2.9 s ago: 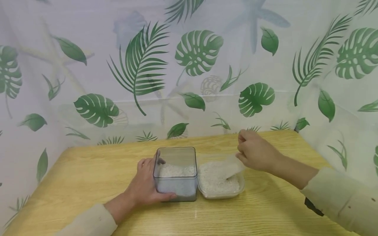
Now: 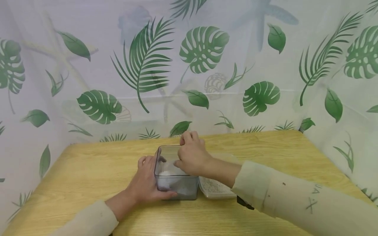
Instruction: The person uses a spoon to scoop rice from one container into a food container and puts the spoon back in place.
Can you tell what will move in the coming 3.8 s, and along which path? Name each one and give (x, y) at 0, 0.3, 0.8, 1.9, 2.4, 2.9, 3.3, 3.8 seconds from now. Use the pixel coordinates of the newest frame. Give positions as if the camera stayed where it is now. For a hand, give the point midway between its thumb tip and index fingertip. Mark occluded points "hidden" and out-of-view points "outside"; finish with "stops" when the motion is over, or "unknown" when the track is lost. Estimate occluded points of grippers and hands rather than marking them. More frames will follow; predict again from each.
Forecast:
translucent plastic scoop: (173, 170) (173, 169) (175, 164) (206, 144) (231, 156) (238, 159) (217, 140) (180, 161)
right hand: (186, 160) (189, 160) (194, 155) (228, 140) (249, 148) (248, 148) (230, 128) (195, 144)

